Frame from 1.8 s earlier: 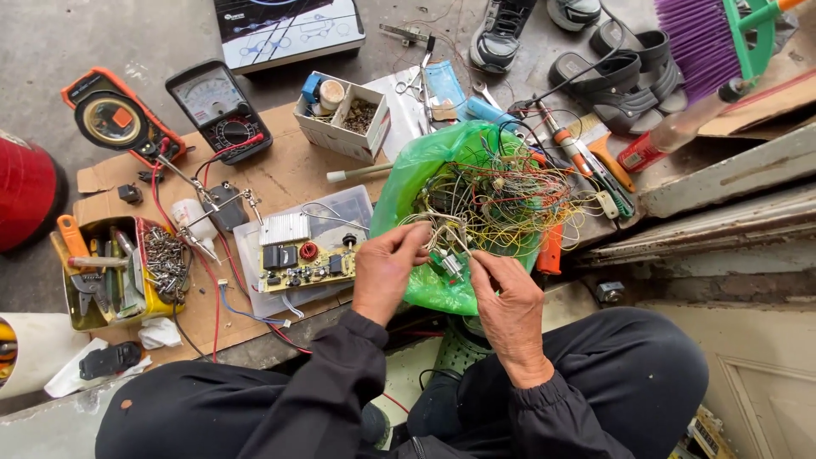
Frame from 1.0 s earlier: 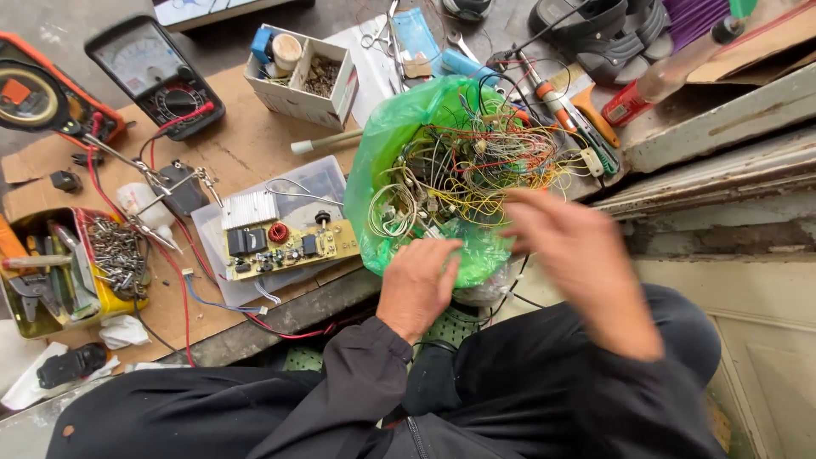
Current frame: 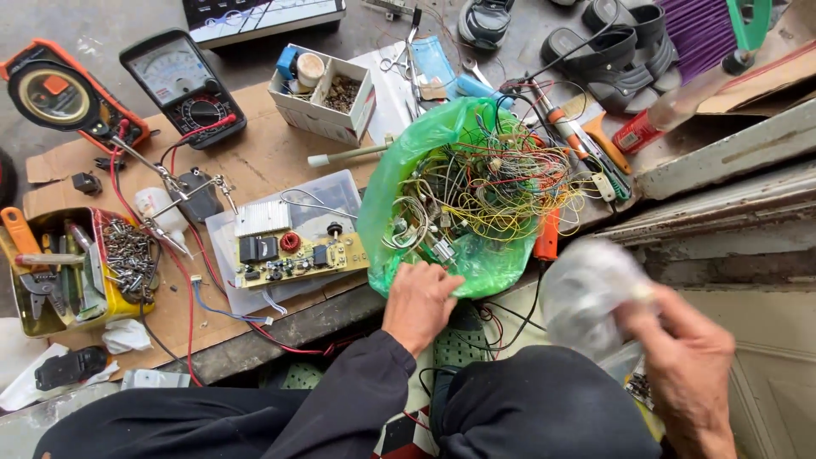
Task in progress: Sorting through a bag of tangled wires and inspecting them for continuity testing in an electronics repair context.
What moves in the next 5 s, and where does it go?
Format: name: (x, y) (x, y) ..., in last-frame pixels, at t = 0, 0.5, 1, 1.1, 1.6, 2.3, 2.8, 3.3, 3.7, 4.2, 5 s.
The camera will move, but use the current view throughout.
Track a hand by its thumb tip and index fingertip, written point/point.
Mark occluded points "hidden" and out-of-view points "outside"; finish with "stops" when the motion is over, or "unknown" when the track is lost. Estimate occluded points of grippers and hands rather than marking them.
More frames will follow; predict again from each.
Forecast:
tangled bundle of coloured wires: (507, 182) (507, 182) (507, 182) (507, 182) (507, 182) (498, 195) (504, 198) (503, 206) (505, 211) (506, 207) (520, 212)
small clear plastic bag of parts: (593, 296) (416, 218) (436, 236) (436, 236) (425, 225) (431, 237) stops
left hand: (451, 294)/(457, 282) (464, 323)/(460, 325) (482, 310)/(470, 304) (500, 304)/(470, 302) (471, 260)/(464, 252) (461, 219)/(462, 206) (504, 204)/(495, 202) (432, 234)/(436, 225) (416, 247)/(425, 235) (436, 265)/(441, 234) (503, 307)/(514, 299)
right hand: (613, 311)/(611, 281) (426, 194)/(427, 189) (554, 242)/(548, 220) (572, 246)/(564, 233) (604, 211)/(596, 196) (538, 185)/(537, 171) (536, 206)/(534, 192) (561, 215)/(560, 200) (574, 212)/(576, 202) (574, 217)/(574, 205) (490, 251)/(468, 252)

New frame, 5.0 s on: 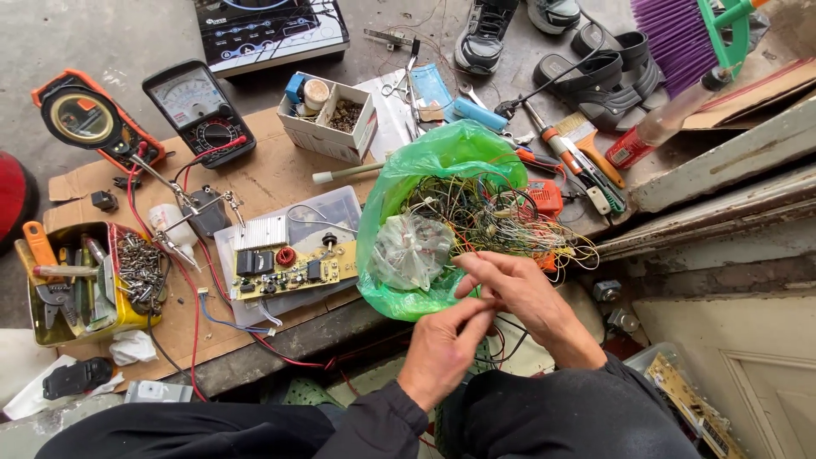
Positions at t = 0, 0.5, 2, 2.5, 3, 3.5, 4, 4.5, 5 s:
tangled bundle of coloured wires: (504, 223) (504, 223) (504, 223) (501, 225) (496, 223) (493, 221) (478, 231) stops
thin black wire with green tip: hidden hidden (417, 175) (408, 191) (405, 193) (401, 201) (447, 236) (446, 262) (414, 232)
left hand: (486, 317)/(498, 310) (493, 340)/(500, 333) (416, 193)/(413, 178) (414, 202)/(407, 187) (409, 208)/(403, 195) (407, 206)/(409, 203) (450, 252)/(450, 244) (469, 295)/(473, 280) (395, 272)/(400, 242)
right hand: (474, 262)/(454, 264) (482, 267)/(463, 255) (510, 296)/(493, 279) (566, 252)/(573, 240) (575, 259)/(564, 246) (522, 255)/(540, 214) (518, 247)/(514, 225) (479, 246)/(472, 238) (438, 251)/(430, 232)

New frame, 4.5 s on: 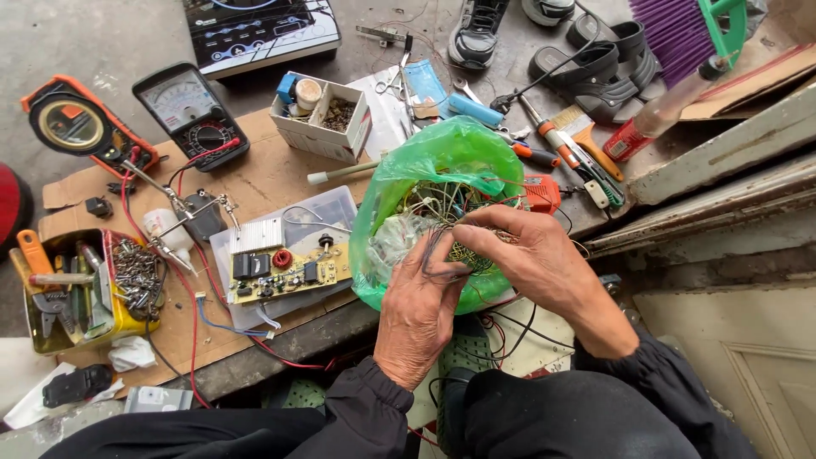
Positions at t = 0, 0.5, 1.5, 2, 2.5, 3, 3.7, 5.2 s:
thin black wire with green tip: (437, 252) (403, 223) (209, 378) (256, 367) (235, 378) (226, 366) (235, 357) (233, 355)
left hand: (461, 285)/(465, 270) (385, 262)/(390, 233) (194, 398)/(208, 380) (214, 389)/(234, 376) (177, 415)/(200, 400) (148, 411)/(166, 392) (149, 406)/(165, 387) (152, 402)/(168, 384)
right hand: (469, 236)/(463, 229) (427, 240)/(418, 222) (214, 376)/(220, 389) (287, 353)/(290, 362) (277, 354)/(280, 359) (279, 344)/(277, 345) (295, 331)/(294, 332) (303, 330)/(302, 336)

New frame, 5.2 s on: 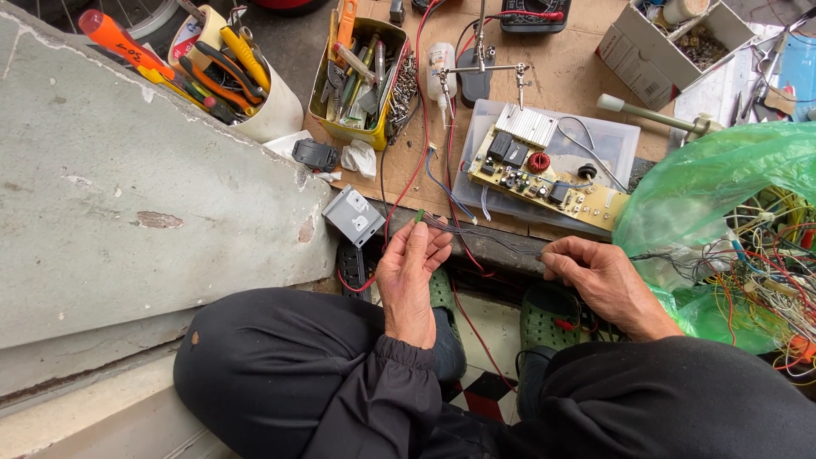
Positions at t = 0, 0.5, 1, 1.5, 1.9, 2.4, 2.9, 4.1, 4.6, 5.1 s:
thin black wire with green tip: (485, 237) (480, 252) (479, 262) (537, 242) (554, 250) (558, 246) (548, 250) (540, 251) (548, 246) (547, 245)
left hand: (418, 228)/(425, 222) (408, 225)/(420, 227) (409, 229)/(418, 224) (512, 247)/(515, 240) (538, 257)/(540, 251) (543, 253)/(545, 252) (536, 253)/(538, 259) (533, 249)/(531, 249) (434, 182)/(429, 185) (433, 168)/(436, 171)
right hand: (549, 261)/(540, 264) (543, 267)/(535, 267) (536, 280)/(533, 269) (559, 249)/(544, 239) (559, 249)/(552, 245) (567, 244)/(556, 249) (550, 258)/(548, 252) (540, 260)/(546, 249) (550, 254)/(551, 246) (553, 252)/(544, 247)

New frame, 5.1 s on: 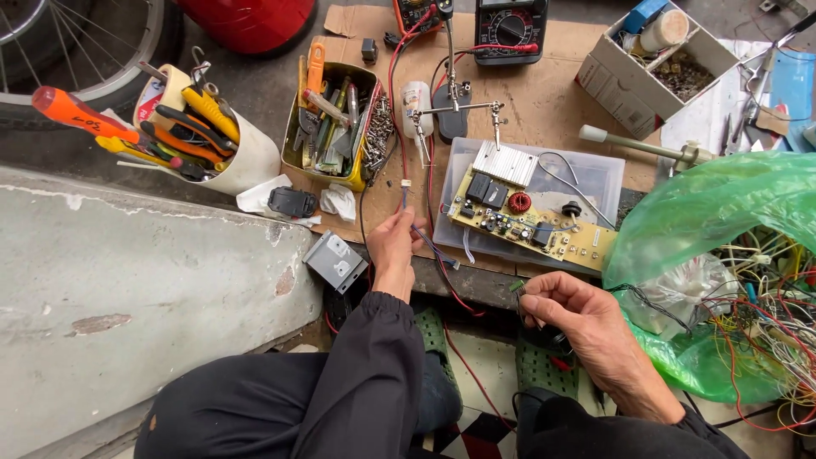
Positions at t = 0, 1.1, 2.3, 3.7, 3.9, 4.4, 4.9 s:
thin black wire with green tip: (523, 296) (553, 302) (552, 299) (551, 266) (554, 266) (563, 263) (562, 266)
left hand: (407, 211)/(413, 212) (411, 224)/(410, 227) (443, 212)/(443, 211) (447, 220)/(450, 206) (445, 228)/(452, 209) (452, 227)/(460, 216) (456, 225)/(465, 222)
right hand: (529, 304)/(521, 297) (558, 298)/(559, 284) (560, 296)/(550, 288) (547, 233)/(556, 248) (550, 235)/(560, 252) (556, 239)/(565, 254) (555, 240)/(570, 262)

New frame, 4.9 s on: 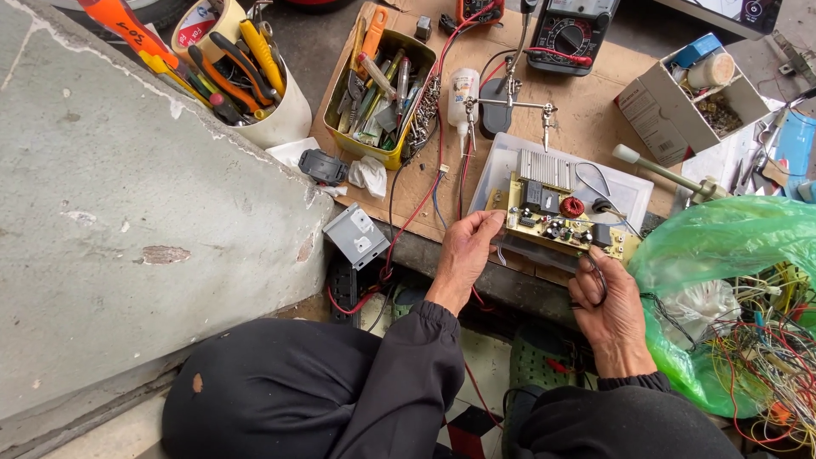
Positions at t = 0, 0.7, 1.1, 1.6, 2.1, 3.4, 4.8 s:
thin black wire with green tip: (598, 275) (599, 276) (600, 274) (599, 272) (600, 272) (532, 307) (525, 302)
left hand: (502, 217)/(506, 216) (498, 218)/(504, 225) (485, 231)/(494, 215) (491, 231)/(486, 225) (491, 230)/(488, 225) (524, 304)/(521, 297) (507, 288)/(510, 288)
right hand: (595, 249)/(608, 273) (593, 248)/(602, 269) (596, 244)/(600, 260) (594, 240)/(595, 253) (595, 240)/(595, 252) (543, 322)/(532, 302) (542, 314)/(540, 332)

